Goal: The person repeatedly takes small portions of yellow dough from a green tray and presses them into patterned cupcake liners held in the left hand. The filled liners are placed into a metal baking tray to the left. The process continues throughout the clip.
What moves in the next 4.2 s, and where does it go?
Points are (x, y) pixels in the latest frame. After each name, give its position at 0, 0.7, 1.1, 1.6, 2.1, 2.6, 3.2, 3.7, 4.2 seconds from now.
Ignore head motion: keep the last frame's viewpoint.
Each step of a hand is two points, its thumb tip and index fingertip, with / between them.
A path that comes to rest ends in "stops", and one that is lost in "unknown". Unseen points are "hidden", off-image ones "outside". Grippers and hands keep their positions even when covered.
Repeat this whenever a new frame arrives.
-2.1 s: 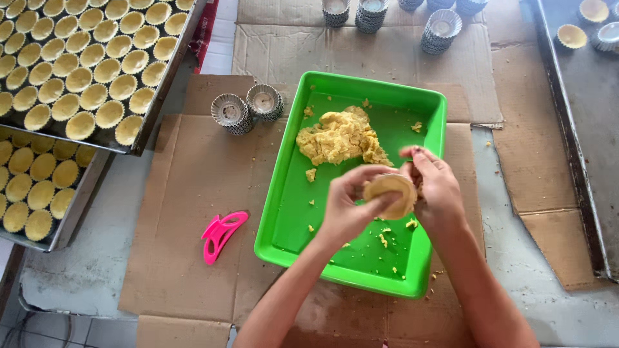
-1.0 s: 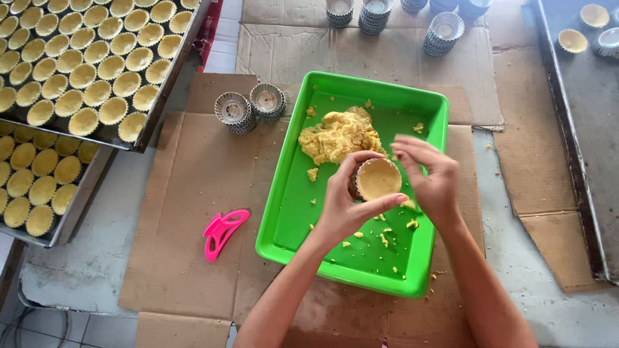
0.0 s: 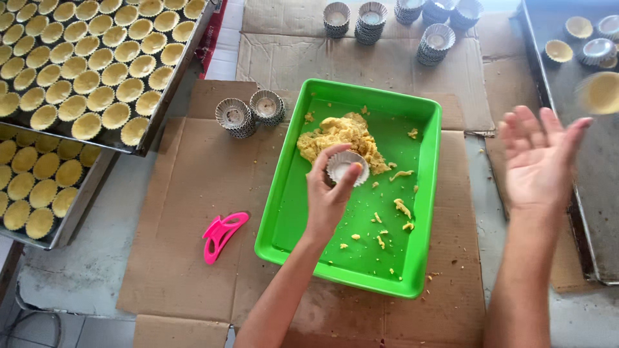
fluted metal tart mold: (600, 93) (568, 72) stops
fluted metal tart mold: (347, 168) (336, 165) (343, 169) (349, 170) (364, 168) (368, 167) (376, 178) (383, 175) (381, 178)
small piece of yellow dough: hidden (387, 144) (391, 155) (404, 161) (414, 141) (370, 168) hidden hidden hidden
left hand: (359, 169)/(352, 149) (336, 156)/(337, 145) (346, 160)/(347, 148) (356, 161)/(342, 139) (356, 165)/(362, 148) (368, 165)/(366, 145) (375, 181)/(374, 163) (393, 188)/(387, 156) (382, 181)/(375, 164)
right hand: (587, 126)/(544, 111) (382, 143)/(385, 118) (387, 165)/(382, 135) (393, 162)/(383, 141) (401, 142)/(402, 117) (398, 150)/(389, 121) (378, 182)/(371, 170) (392, 169)/(392, 180) (373, 184)/(378, 156)

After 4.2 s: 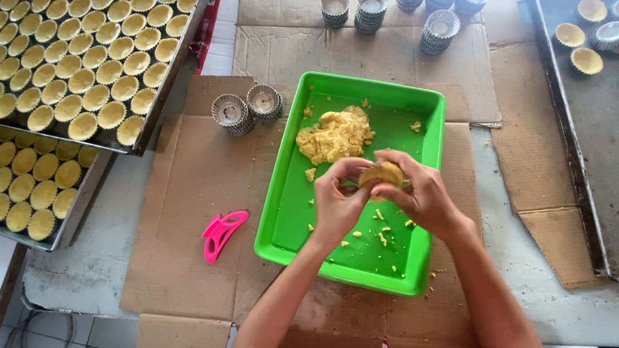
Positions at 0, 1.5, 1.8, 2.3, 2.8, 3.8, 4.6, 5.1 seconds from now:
fluted metal tart mold: (381, 178) (384, 185) (382, 181) (382, 188) (393, 202) (362, 191) (566, 92) outside
left hand: (382, 181)/(374, 163) (388, 183)/(384, 170) (384, 186)/(373, 166) (387, 192)/(374, 145) (406, 202)/(405, 175) (345, 159)/(376, 173) (352, 166)/(352, 152) (260, 117)/(271, 98)
right hand: (372, 184)/(378, 154) (384, 179)/(386, 184) (377, 185)/(383, 155) (387, 177)/(405, 199) (407, 149)/(395, 163) (387, 167)/(376, 172) (572, 118)/(559, 113) (335, 162)/(319, 136)

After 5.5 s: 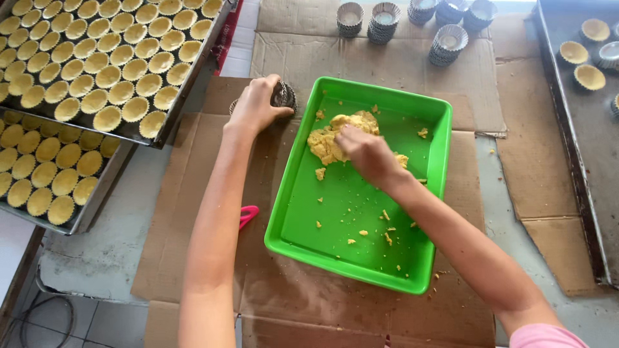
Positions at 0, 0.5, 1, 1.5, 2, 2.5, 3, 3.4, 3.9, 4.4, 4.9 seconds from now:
fluted metal tart mold: hidden (313, 137) (358, 170) (376, 181) (383, 177) (385, 175) (385, 178) (386, 182) (389, 184) (387, 183) (388, 189)
small piece of yellow dough: hidden (395, 133) (397, 168) (424, 157) (384, 183) hidden hidden hidden hidden hidden hidden
left hand: (287, 115)/(277, 85) (305, 117)/(323, 110) (355, 169)/(363, 155) (378, 180)/(381, 157) (376, 173)/(381, 157) (399, 190)/(377, 157) (388, 181)/(377, 163) (390, 189)/(382, 169) (396, 190)/(391, 171) (391, 188)/(382, 167) (391, 188)/(387, 173)
right hand: (348, 142)/(338, 138) (396, 134)/(406, 124) (396, 165)/(401, 165) (449, 135)/(407, 137) (397, 168)/(390, 142) (392, 170)/(393, 188) (382, 183)/(380, 162) (384, 187)/(384, 167) (390, 180)/(390, 188) (393, 181)/(398, 187) (381, 183)/(385, 175)

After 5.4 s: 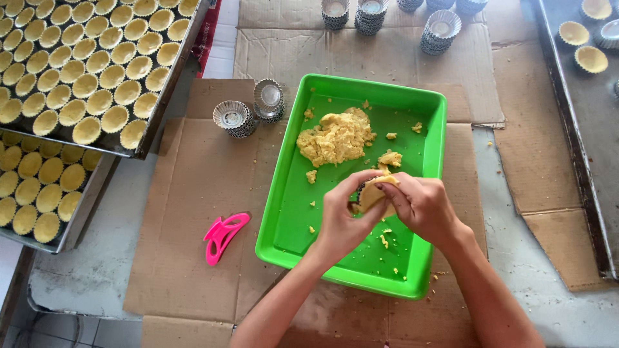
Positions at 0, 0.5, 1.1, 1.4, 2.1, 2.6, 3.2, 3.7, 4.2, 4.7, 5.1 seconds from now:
fluted metal tart mold: (376, 193) (379, 196) (381, 198) (355, 183) (364, 189) outside hidden hidden hidden hidden hidden
fluted metal tart mold: hidden hidden hidden hidden hidden (331, 167) (339, 171) (365, 182) (376, 189) stops
small piece of yellow dough: hidden hidden hidden hidden hidden (387, 161) (391, 161) (366, 178) (376, 189) hidden hidden
left hand: (389, 200)/(384, 171) (378, 208)/(372, 161) (387, 197)/(372, 177) (348, 179)/(350, 164) (389, 205)/(363, 169) (340, 167)/(334, 153) (351, 172)/(339, 153) (354, 173)/(366, 162) (379, 186)/(376, 165) (396, 205)/(375, 165) (393, 202)/(382, 166)
right hand: (382, 183)/(383, 188) (362, 190)/(375, 160) (397, 156)/(389, 183) (390, 165)/(374, 175) (370, 185)/(364, 169) (557, 125)/(540, 113) (394, 161)/(387, 132) (373, 189)/(359, 161) (386, 179)/(383, 174) (389, 178)/(386, 181) (389, 183)/(389, 187)

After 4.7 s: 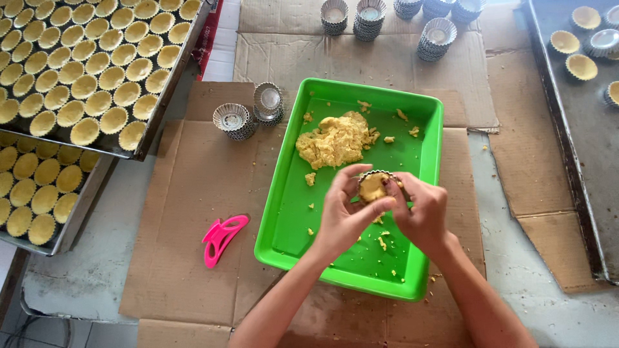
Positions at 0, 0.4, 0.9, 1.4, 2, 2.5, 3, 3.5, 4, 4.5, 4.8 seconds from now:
fluted metal tart mold: (377, 189) (380, 191) (377, 189) (382, 196) (368, 181) (371, 187) (373, 189) (343, 170) (376, 191) (377, 198) (376, 197)
left hand: (396, 207)/(375, 167) (392, 204)/(381, 169) (379, 198)/(368, 177) (386, 202)/(381, 175) (374, 194)/(360, 165) (373, 198)/(368, 166) (372, 203)/(366, 167) (346, 176)/(336, 152) (379, 199)/(366, 177) (376, 197)/(381, 180) (378, 198)/(370, 180)
right hand: (388, 181)/(385, 184) (387, 186)/(387, 190) (378, 199)/(378, 171) (387, 186)/(385, 192) (378, 196)/(370, 180) (366, 200)/(374, 201) (367, 201)/(372, 185) (389, 202)/(385, 220) (387, 186)/(384, 190) (380, 193)/(378, 187) (377, 195)/(385, 191)

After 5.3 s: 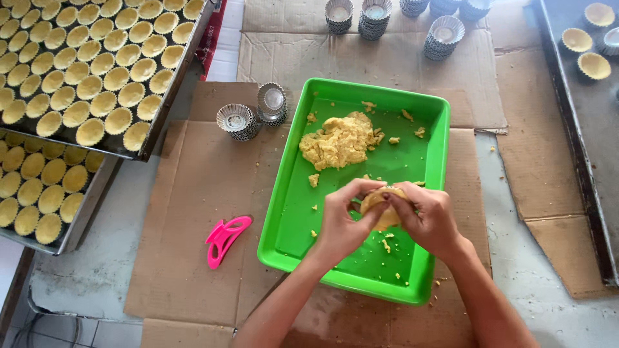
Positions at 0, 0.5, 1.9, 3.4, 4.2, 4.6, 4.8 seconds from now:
fluted metal tart mold: (384, 206) (388, 203) (384, 201) (386, 210) (367, 188) (375, 190) (380, 194)
left hand: (392, 206)/(388, 184) (392, 208)/(384, 177) (391, 204)/(378, 184) (394, 216)/(389, 185) (360, 186)/(363, 164) (397, 219)/(366, 167) (400, 221)/(374, 172)
right hand: (386, 195)/(387, 198) (400, 195)/(408, 208) (395, 193)/(408, 209) (420, 166)/(401, 183) (389, 191)/(380, 177) (397, 181)/(386, 182) (400, 179)/(377, 177)

